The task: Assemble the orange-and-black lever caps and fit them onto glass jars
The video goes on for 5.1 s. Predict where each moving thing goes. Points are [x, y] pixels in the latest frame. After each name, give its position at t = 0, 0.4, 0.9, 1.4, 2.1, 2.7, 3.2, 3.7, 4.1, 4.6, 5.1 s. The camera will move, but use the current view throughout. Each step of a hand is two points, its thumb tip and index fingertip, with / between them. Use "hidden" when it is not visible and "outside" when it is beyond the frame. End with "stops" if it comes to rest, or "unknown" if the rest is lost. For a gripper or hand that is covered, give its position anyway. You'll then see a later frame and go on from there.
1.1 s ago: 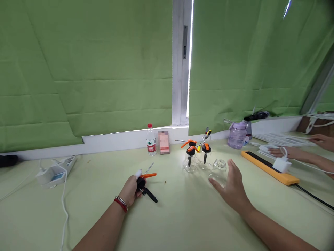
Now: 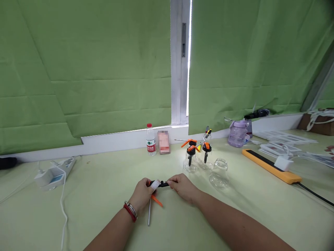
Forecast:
left hand: [161, 181]/[156, 184] [160, 186]/[158, 188] [161, 187]/[156, 193] stops
right hand: [167, 182]/[167, 187] [169, 185]/[166, 183] [169, 186]/[163, 181] stops

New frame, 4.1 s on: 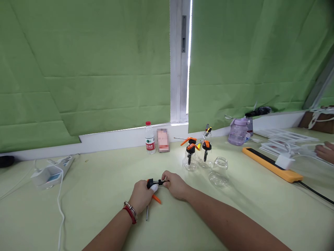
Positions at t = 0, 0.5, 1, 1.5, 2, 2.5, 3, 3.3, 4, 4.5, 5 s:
black cap with metal spout: [150, 183] [150, 183] [149, 183] [150, 183] [151, 183] [150, 183] [148, 182] [140, 177] [135, 177] [131, 176] [131, 176]
orange lever: [157, 199] [157, 198] [156, 199] [156, 199] [157, 200] [157, 199] [154, 198] [145, 192] [137, 187] [131, 184] [131, 184]
black pump tube: [162, 182] [162, 182] [162, 182] [162, 182] [162, 182] [162, 181] [162, 181] [173, 174] [176, 174] [176, 175] [172, 180]
thin metal piston rod: hidden hidden hidden hidden hidden hidden [155, 180] [147, 174] hidden hidden hidden
left hand: [156, 185]/[152, 191] [156, 184]/[152, 191] [155, 185]/[152, 192] [155, 185]/[151, 192] [156, 185]/[152, 192] [156, 185]/[151, 192] [153, 183]/[149, 190] [145, 177]/[141, 183] [150, 182]/[148, 168] [159, 182]/[162, 175] [158, 188]/[165, 179]
right hand: [165, 184]/[162, 181] [165, 184]/[162, 180] [165, 185]/[161, 180] [166, 184]/[162, 181] [165, 184]/[161, 180] [165, 185]/[161, 180] [165, 184]/[162, 181] [173, 177]/[171, 177] [176, 174]/[176, 176] [174, 177]/[174, 176] [171, 184]/[171, 182]

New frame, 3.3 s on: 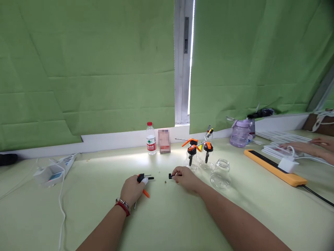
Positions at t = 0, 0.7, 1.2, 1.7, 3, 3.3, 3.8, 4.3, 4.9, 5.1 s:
black cap with metal spout: [141, 178] [136, 177] [132, 177] [132, 177] [133, 175] [132, 177] [147, 180] [158, 201] [157, 207] [152, 208]
orange lever: [146, 193] [138, 188] [132, 185] [132, 185] [139, 186] [137, 189] [144, 176] [152, 197] [151, 201] [144, 203]
black pump tube: [174, 175] [177, 176] [177, 176] [173, 181] [175, 181] stops
thin metal piston rod: [148, 175] hidden hidden hidden hidden [137, 173] [153, 183] [162, 193] [165, 198] [163, 188]
left hand: [146, 178]/[142, 184] [151, 183]/[149, 169] [160, 184]/[163, 176] [159, 189]/[166, 181] [136, 175]/[131, 166] [137, 180]/[129, 175] [145, 187]/[147, 174] [157, 210]/[158, 201] [155, 217]/[162, 206] [149, 217]/[155, 205]
right hand: [174, 178]/[172, 178] [177, 176]/[177, 177] [175, 178]/[175, 178] [172, 186]/[172, 184] [172, 184]/[170, 181] [173, 184]/[171, 179] [166, 186]/[167, 192] [161, 197]/[170, 202] [164, 194]/[168, 197] [165, 183]/[165, 188]

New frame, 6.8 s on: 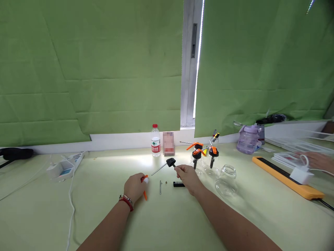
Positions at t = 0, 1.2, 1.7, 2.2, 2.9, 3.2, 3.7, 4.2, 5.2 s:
black cap with metal spout: [171, 162] [120, 174] [121, 176] [120, 177] stops
clear glass jar: [195, 166] [195, 166] [195, 166] [195, 166] [194, 170] [183, 181] [161, 218] [146, 230] [142, 234]
orange-and-black lever cap assembly: [197, 154] [197, 154] [197, 154] [197, 154] [196, 155] [182, 162] [158, 184] [148, 193] [146, 195]
small brass nozzle tip: hidden hidden hidden hidden hidden hidden [187, 166] [172, 187] [172, 191]
left hand: [146, 180]/[146, 183] [126, 173]/[122, 174] [126, 175]/[121, 177] [128, 170]/[122, 165] [150, 177]/[151, 168] [159, 184]/[159, 170] [169, 193]/[167, 174] [154, 185]/[155, 196] [151, 187]/[153, 193]

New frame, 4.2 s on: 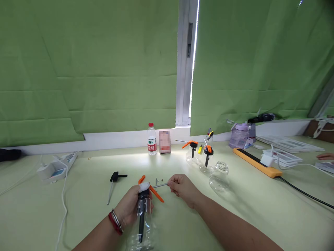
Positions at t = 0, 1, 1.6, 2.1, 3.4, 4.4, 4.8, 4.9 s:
clear glass jar: [142, 227] [138, 231] [138, 231] [139, 230] [139, 214] [140, 216] [150, 213] [153, 209]
orange-and-black lever cap assembly: [144, 191] [142, 193] [142, 193] [142, 193] [132, 187] [134, 188] [139, 188] [138, 188]
left hand: [150, 183]/[151, 194] [147, 185]/[149, 191] [147, 185]/[149, 192] [147, 185]/[148, 192] [135, 179]/[138, 183] [137, 179]/[140, 183] [140, 178]/[144, 182] [138, 178]/[143, 181]
right hand: [167, 181]/[171, 187] [166, 182]/[169, 191] [165, 188]/[168, 188] [166, 184]/[167, 190] [166, 184]/[163, 185] [180, 177]/[176, 176] [174, 179]/[172, 183] [171, 187]/[165, 194]

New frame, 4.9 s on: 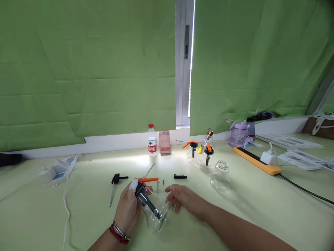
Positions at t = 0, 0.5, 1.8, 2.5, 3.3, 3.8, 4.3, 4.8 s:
clear glass jar: [155, 210] [169, 207] [167, 203] [166, 198] [255, 189] [208, 190] [212, 178] [212, 175]
orange-and-black lever cap assembly: [140, 189] [145, 196] [146, 198] [143, 197] [138, 190] [139, 190] [140, 192] [147, 197]
left hand: [139, 179]/[145, 183] [155, 190]/[154, 195] [149, 183]/[150, 196] [146, 180]/[148, 195] [140, 181]/[142, 190] [142, 181]/[144, 190] [143, 181]/[146, 190] [150, 184]/[152, 194]
right hand: [172, 187]/[166, 194] [174, 200]/[172, 202] [178, 218]/[169, 191] [181, 208]/[170, 205] [247, 200]/[259, 188] [208, 207]/[210, 186] [211, 187]/[217, 172] [192, 205]/[182, 189]

